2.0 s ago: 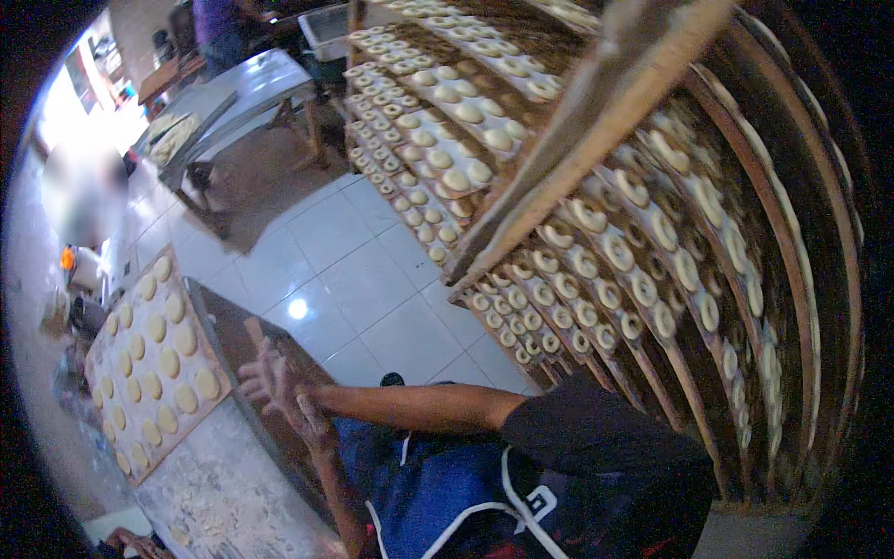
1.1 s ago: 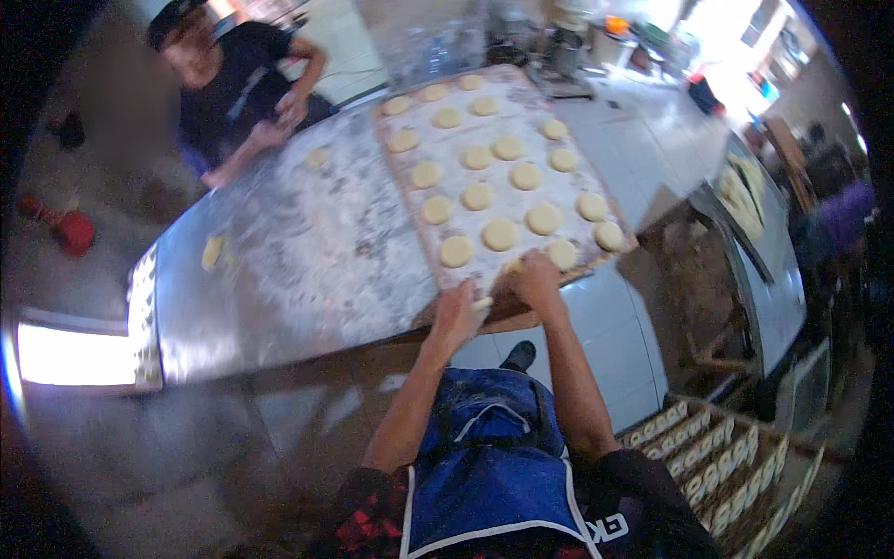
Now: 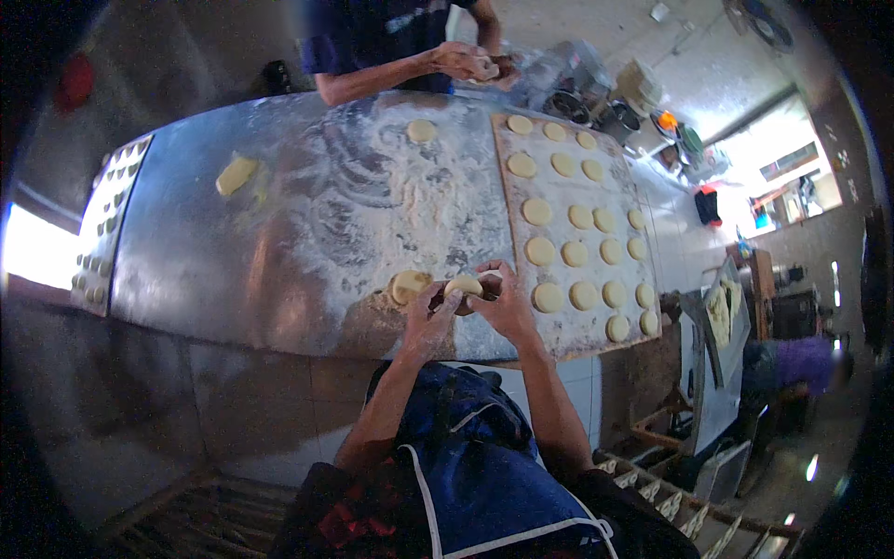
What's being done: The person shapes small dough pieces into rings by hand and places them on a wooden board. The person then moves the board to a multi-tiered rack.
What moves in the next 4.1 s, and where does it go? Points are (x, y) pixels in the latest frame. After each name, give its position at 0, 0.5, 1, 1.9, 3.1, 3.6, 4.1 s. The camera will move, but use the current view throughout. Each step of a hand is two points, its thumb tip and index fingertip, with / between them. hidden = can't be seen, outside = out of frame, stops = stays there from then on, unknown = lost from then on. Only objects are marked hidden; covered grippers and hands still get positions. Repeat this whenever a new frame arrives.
round dough piece: (464, 286) (517, 306) (564, 311) (602, 340) (600, 349) (584, 338) (564, 342)
left hand: (460, 294)/(456, 287) (493, 311)/(485, 279) (519, 284)/(526, 285) (535, 307)/(548, 313) (573, 324)/(568, 329) (535, 316)/(532, 319) (545, 334)/(537, 324)
right hand: (469, 299)/(479, 274) (509, 291)/(500, 270) (551, 287)/(532, 303) (587, 326)/(572, 339) (583, 341)/(571, 339) (568, 353)/(575, 339) (577, 309)/(589, 288)

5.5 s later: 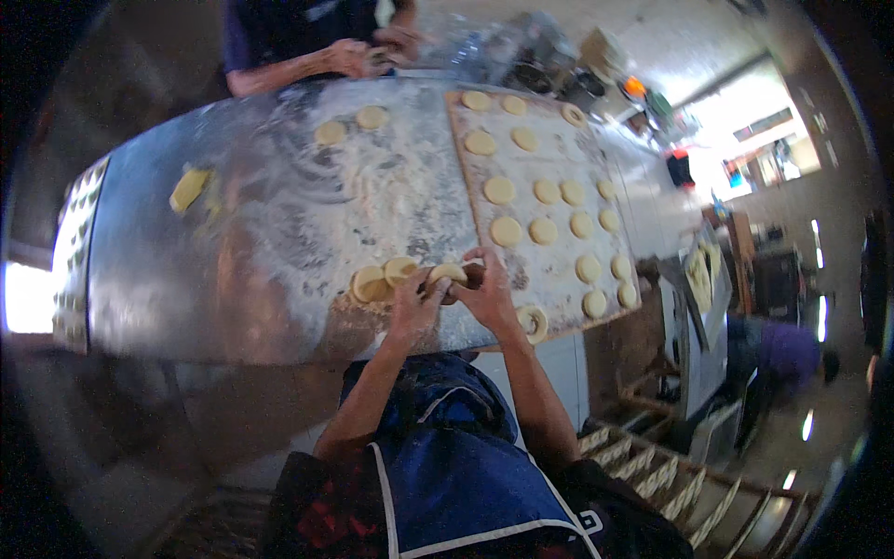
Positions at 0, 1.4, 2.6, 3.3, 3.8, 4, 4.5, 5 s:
round dough piece: (447, 274) (526, 280) (528, 270) (521, 277) stops
round dough piece: (594, 303) (594, 303) (594, 303) (586, 305) (428, 239) (423, 244) (434, 269) (477, 274)
left hand: (445, 282)/(438, 274) (505, 257)/(510, 260) (496, 262)/(488, 264) (462, 266)/(450, 258) (383, 274)/(376, 270) (408, 262)/(401, 253) (423, 262)/(418, 244) (455, 252)/(455, 250)
right hand: (451, 286)/(465, 259) (523, 278)/(522, 271) (532, 288)/(534, 274) (583, 311)/(592, 299) (435, 237)/(441, 219) (431, 252)/(440, 239) (437, 278)/(445, 245) (482, 251)/(464, 264)

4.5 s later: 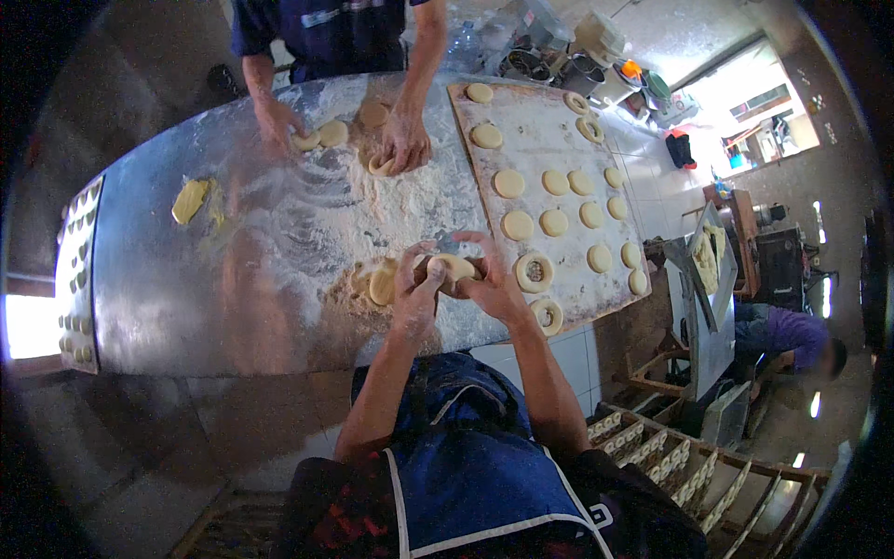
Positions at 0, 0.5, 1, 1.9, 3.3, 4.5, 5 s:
round dough piece: (451, 270) (496, 273) (513, 277) (554, 300) (583, 304) stops
round dough piece: (599, 257) (599, 257) (599, 257) (599, 257) (569, 267) (452, 295) (500, 279)
left hand: (439, 262)/(432, 244) (471, 251)/(470, 248) (471, 248)/(497, 258) (544, 277)/(545, 275) (376, 291)/(368, 288) (438, 293)/(426, 269) (469, 267)/(475, 263)
right hand: (454, 278)/(460, 244) (497, 248)/(479, 262) (515, 271)/(512, 261) (544, 304)/(544, 284) (562, 273)/(568, 256) (463, 302)/(450, 272) (514, 258)/(494, 268)

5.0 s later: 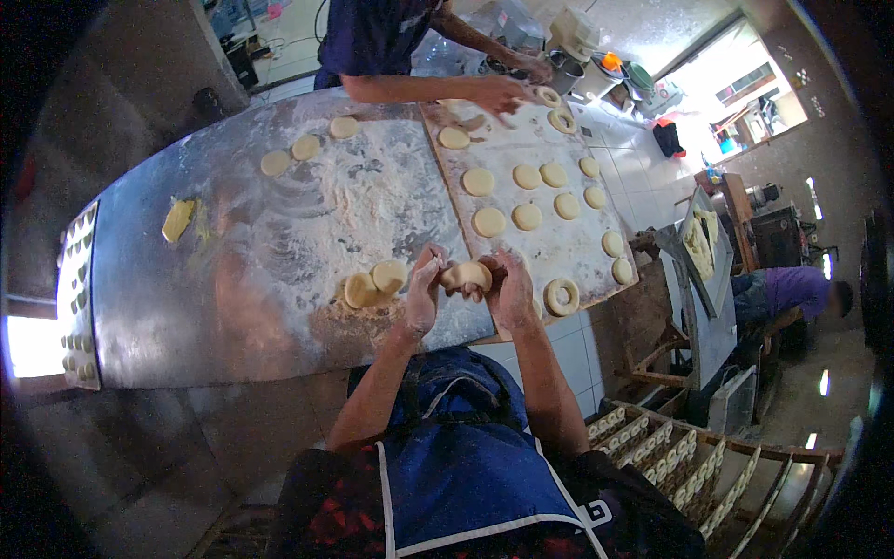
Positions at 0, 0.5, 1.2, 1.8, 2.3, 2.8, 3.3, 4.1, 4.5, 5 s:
round dough piece: (468, 275) (500, 271) (534, 278) (563, 275) (544, 255) stops
round dough piece: (622, 271) (622, 271) (622, 271) (622, 271) (622, 271) (618, 271) (406, 305) (402, 293) (416, 303) (455, 282)
left hand: (435, 265)/(441, 261) (475, 249)/(481, 248) (525, 252)/(523, 259) (549, 260)/(533, 246) (533, 247)/(523, 235) (466, 236)/(458, 230) (332, 297)/(325, 296) (399, 297)/(390, 281) (410, 312)/(397, 281) (424, 261)/(436, 273)
right hand: (485, 254)/(467, 266) (513, 252)/(501, 276) (530, 280)/(523, 274) (557, 268)/(554, 275) (593, 274)/(606, 262) (611, 273)/(623, 250) (410, 304)/(412, 285) (411, 306)/(423, 270) (427, 281)/(413, 267) (466, 259)/(450, 275)

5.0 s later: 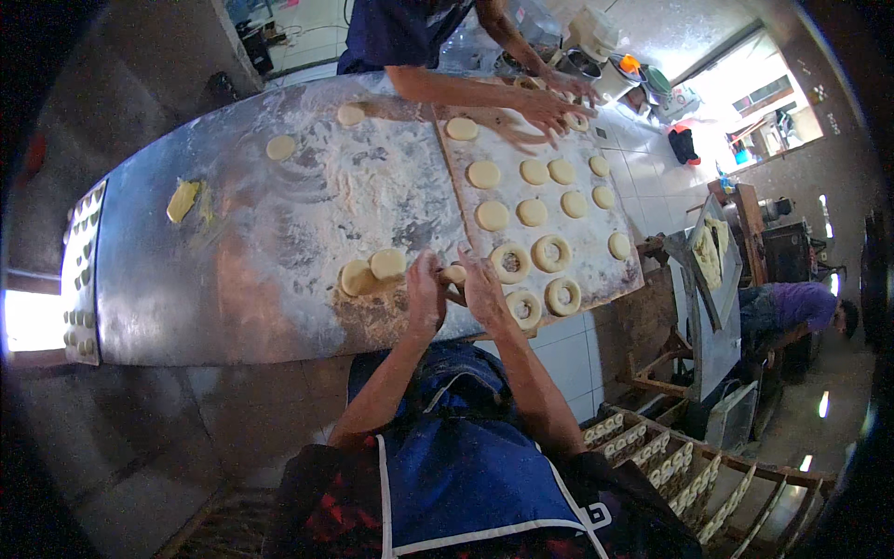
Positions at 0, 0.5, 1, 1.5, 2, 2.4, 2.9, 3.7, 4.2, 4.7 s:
round dough piece: (453, 274) (489, 280) (548, 286) (587, 293) (614, 283) (599, 285) stops
round dough piece: (619, 246) (619, 246) (619, 246) (619, 246) (619, 246) (619, 246) (603, 245) (388, 296) (392, 293) (417, 298)
left hand: (423, 251)/(435, 264) (475, 262)/(472, 261) (527, 260)/(523, 253) (577, 265)/(572, 278) (597, 249)/(589, 263) (594, 275)/(583, 264) (594, 275)/(590, 260) (353, 302)/(347, 299) (389, 299)/(387, 291) (403, 299)/(395, 274)
right hand: (465, 252)/(449, 267) (490, 277)/(485, 265) (561, 265)/(544, 289) (599, 280)/(584, 301) (607, 292)/(609, 284) (618, 282)/(635, 267) (598, 247)/(607, 236) (393, 290)/(402, 275) (400, 303)/(406, 277) (418, 313)/(407, 281)

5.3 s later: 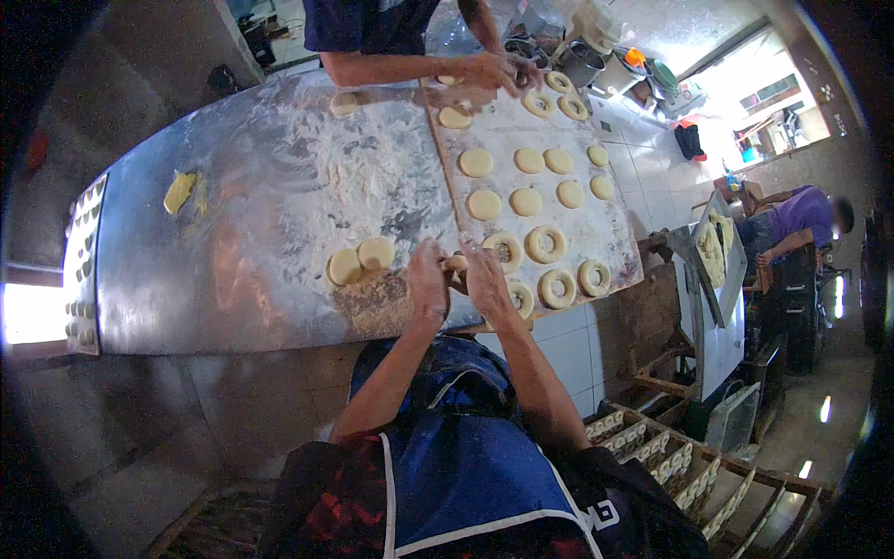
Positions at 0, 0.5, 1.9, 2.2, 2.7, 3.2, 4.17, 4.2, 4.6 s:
round dough piece: (376, 253) (376, 253) (376, 253) (376, 253) (376, 253) (409, 252) (397, 262) (396, 257) (452, 257)
round dough piece: (454, 264) (511, 266) (585, 236) stops
left hand: (424, 242)/(435, 252) (502, 238)/(510, 243) (574, 209)/(561, 204) (582, 226)/(575, 213) (361, 260)/(357, 238) (404, 253)/(400, 248) (374, 241)/(383, 246) (370, 238)/(383, 246) (440, 226)/(453, 239)
right hand: (465, 241)/(452, 252) (512, 256)/(501, 252) (595, 245)/(611, 227) (587, 251)/(599, 235) (579, 266)/(584, 249) (416, 257)/(414, 240) (401, 235)/(401, 256) (399, 236)/(404, 253) (459, 240)/(459, 254)

